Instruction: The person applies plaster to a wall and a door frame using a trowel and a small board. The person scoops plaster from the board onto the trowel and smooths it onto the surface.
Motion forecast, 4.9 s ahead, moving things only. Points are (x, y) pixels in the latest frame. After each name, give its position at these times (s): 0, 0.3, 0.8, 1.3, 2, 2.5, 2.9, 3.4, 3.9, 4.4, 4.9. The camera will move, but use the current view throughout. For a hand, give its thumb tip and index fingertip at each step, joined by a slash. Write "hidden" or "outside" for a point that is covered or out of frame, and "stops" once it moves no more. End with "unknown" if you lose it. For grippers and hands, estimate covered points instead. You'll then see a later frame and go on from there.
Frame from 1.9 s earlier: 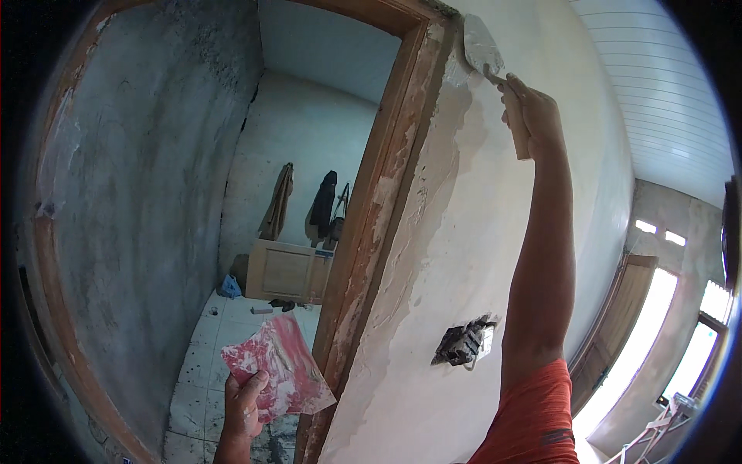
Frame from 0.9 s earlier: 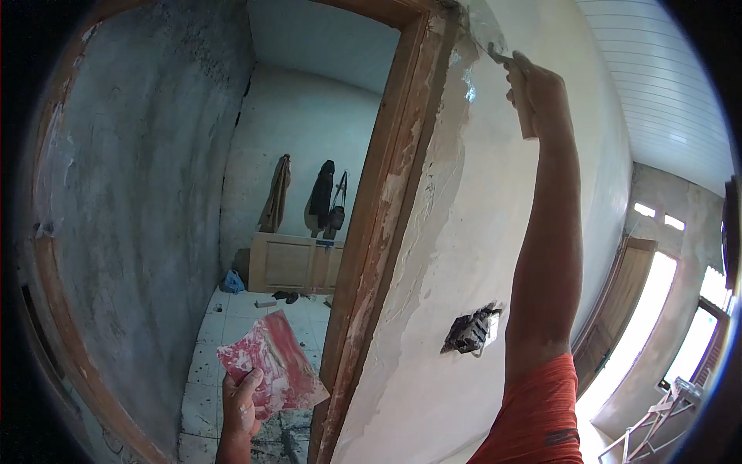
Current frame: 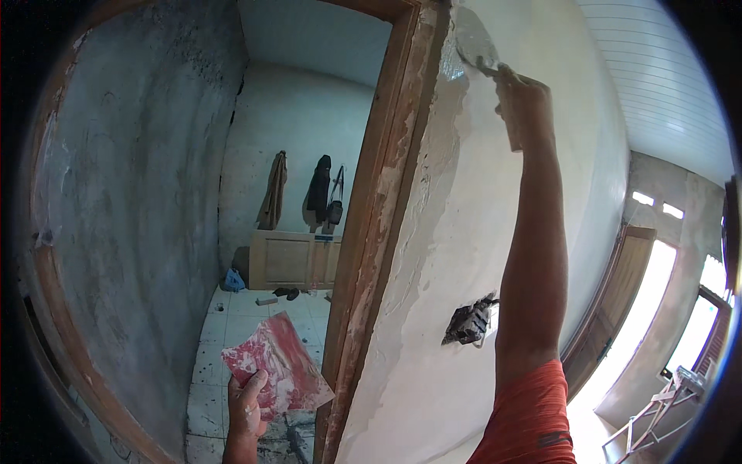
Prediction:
metal trowel with wooden handle: (483, 63) (527, 102) (334, 391) (321, 386) (354, 408) (511, 250) (503, 115) (500, 98) (489, 73) (468, 153) (401, 241)
small red plaster-smeared board: (277, 368) (280, 373) (293, 410) (297, 402) (272, 376) (306, 415) (294, 406) (279, 397) (286, 389) (278, 396) (270, 401)
left hand: (262, 374)/(257, 355) (261, 380)/(257, 361) (282, 396)/(287, 383) (283, 399)/(286, 387) (269, 392)/(263, 373) (295, 421)/(296, 407) (280, 413)/(275, 392) (265, 406)/(253, 383) (271, 399)/(264, 376) (265, 402)/(255, 378) (258, 405)/(252, 386)
right hand: (502, 67)/(496, 85) (547, 124)/(527, 135) (369, 398)/(375, 420) (342, 413)/(341, 403) (386, 416)/(378, 408) (490, 305)/(482, 286) (516, 132)/(499, 131) (509, 109)/(500, 114) (508, 81)/(499, 89) (496, 175)/(483, 180) (427, 280)/(424, 276)

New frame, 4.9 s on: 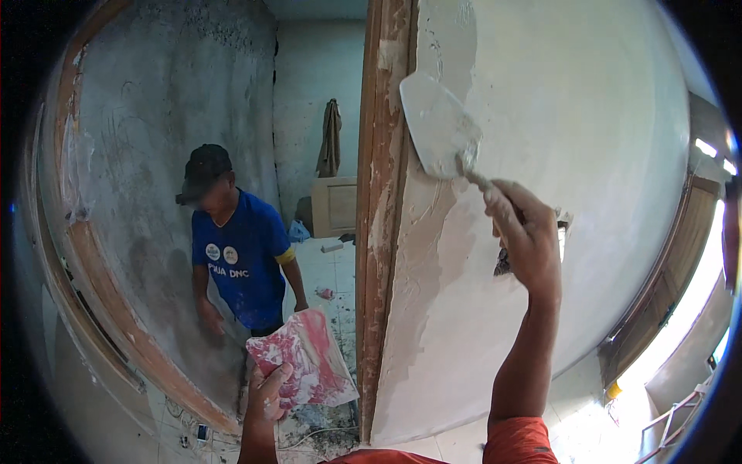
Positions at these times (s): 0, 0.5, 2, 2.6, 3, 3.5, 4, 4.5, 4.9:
metal trowel with wooden handle: (452, 145) (401, 337) outside outside outside outside outside outside outside
small red plaster-smeared board: (303, 362) (308, 360) (287, 411) (306, 411) (307, 440) outside outside outside outside
left hand: (286, 368)/(283, 345) (290, 368)/(287, 345) (279, 404)/(288, 404) (304, 402)/(307, 405) (309, 435)/(307, 435) (318, 462)/(314, 462) (318, 463)/(313, 462) outside outside
right hand: (493, 196)/(490, 193) (434, 366)/(434, 354) outside outside outside outside outside outside outside

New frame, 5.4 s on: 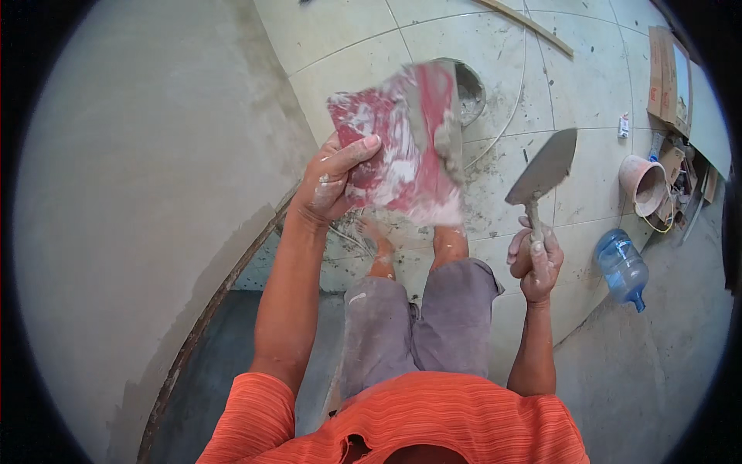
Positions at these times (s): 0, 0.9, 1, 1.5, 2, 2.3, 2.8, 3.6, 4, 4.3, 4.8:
metal trowel with wooden handle: (538, 183) (420, 276) (421, 280) (428, 258) (343, 220) (315, 203) (295, 213) (289, 205) (283, 220) (298, 210) (270, 234)
small red plaster-smeared board: (400, 144) (343, 260) (364, 266) (353, 254) (346, 287) (333, 286) (330, 281) (331, 278) (330, 285) stops
left hand: (368, 141)/(385, 126) (343, 291)/(348, 273) (361, 297)/(367, 276) (350, 270)/(349, 268) (340, 293)/(337, 302) (333, 292)/(330, 299) (328, 293)/(325, 289) (330, 291)/(325, 290) (330, 290)/(327, 289) stops
right hand: (538, 242)/(521, 221) (412, 321)/(413, 294) (410, 323)/(409, 299) (424, 301)/(419, 287) (361, 246)/(358, 237) (332, 223)/(332, 210) (311, 230)/(318, 214) (307, 221)/(313, 208) (302, 242)/(307, 228) (314, 229)/(321, 216) (294, 258)/(298, 242)

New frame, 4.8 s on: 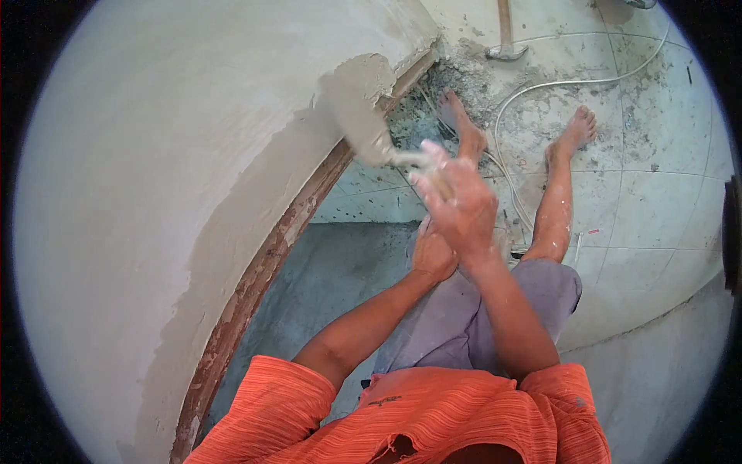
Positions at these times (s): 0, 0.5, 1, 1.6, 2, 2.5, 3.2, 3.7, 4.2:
metal trowel with wooden handle: (371, 137) (383, 111) (431, 127) (403, 134) (364, 166) (421, 165) (426, 119) (433, 113) (422, 119)
small red plaster-smeared board: (461, 224) (457, 229) (459, 223) (462, 216) (461, 218) (463, 215) (451, 221) (443, 225) hidden
left hand: (464, 234)/(461, 227) (465, 236)/(457, 229) (462, 242)/(454, 214) (459, 251)/(455, 230) (460, 229)/(451, 229) (463, 233)/(459, 223) (464, 237)/(457, 218) (454, 235)/(450, 224) (463, 240)/(459, 221)
right hand: (420, 181)/(429, 149) (425, 149)/(433, 121) (434, 164)/(430, 160) (400, 152)/(397, 157) (354, 193)/(353, 193) (424, 222)/(427, 206) (444, 166)/(459, 141) (446, 158)/(459, 131) (437, 170)/(449, 141)

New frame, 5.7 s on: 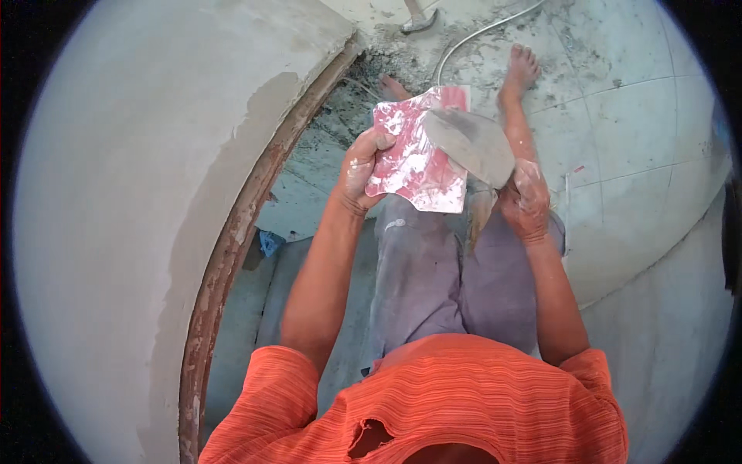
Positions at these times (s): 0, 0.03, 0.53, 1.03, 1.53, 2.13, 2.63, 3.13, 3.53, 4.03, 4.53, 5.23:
metal trowel with wooden handle: (475, 151) (481, 152) (547, 107) (532, 133) (507, 80) (376, 80) (330, 93) (327, 86) (283, 153) (324, 86) (244, 223) (510, 83)
small red plaster-smeared board: (419, 151) (420, 150) (423, 104) (420, 101) (452, 55) (422, 174) (421, 185) (421, 183) (438, 153) (426, 182) (429, 166) (414, 129)
left hand: (390, 139)/(406, 129) (392, 135)/(410, 123) (385, 95)/(399, 81) (377, 93)/(394, 76) (447, 91)/(446, 56) (417, 184)/(414, 166) (427, 185)/(423, 168) (427, 185)/(423, 169) (426, 175)/(420, 159) (430, 182)/(426, 165) (428, 175)/(422, 162) (396, 138)/(396, 132)
right hand: (501, 182)/(507, 166) (505, 181)/(510, 166) (558, 183)/(557, 163) (561, 174)/(562, 177) (509, 134)/(500, 125) (416, 104)/(414, 98) (360, 103)/(365, 85) (358, 99)/(361, 81) (329, 170)/(327, 145) (357, 98)/(361, 80) (311, 226)/(300, 196) (528, 124)/(521, 122)

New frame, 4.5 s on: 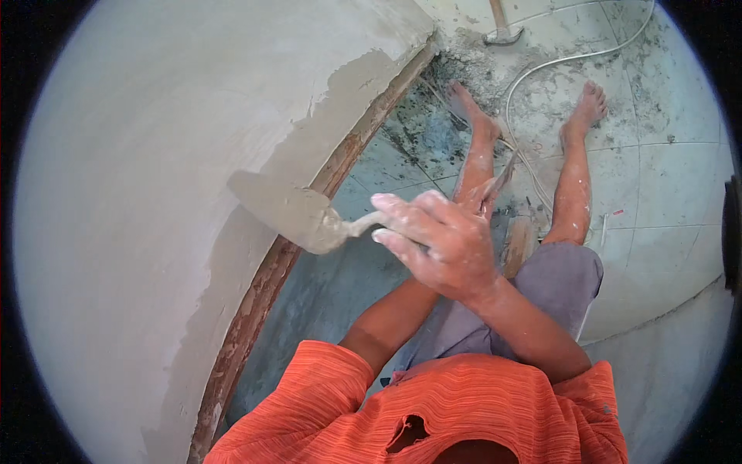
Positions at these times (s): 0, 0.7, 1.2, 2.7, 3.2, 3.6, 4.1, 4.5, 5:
metal trowel with wooden handle: (311, 220) (593, 127) hidden (553, 119) (635, 150) (614, 113) (499, 71) (435, 74) (396, 105)
small red plaster-smeared board: (496, 188) (489, 147) (500, 115) (501, 105) (516, 34) (579, 84) (445, 132) (444, 145) (427, 156)
left hand: (494, 197)/(489, 182) (471, 153)/(469, 146) (473, 114)/(468, 100) (473, 83)/(483, 70) (482, 47)/(481, 23) (554, 133)/(570, 101) (439, 144)/(440, 136) (440, 151)/(439, 145) (426, 157)/(421, 151)
right hand: (391, 239)/(385, 203) (603, 172)/(594, 167) unknown

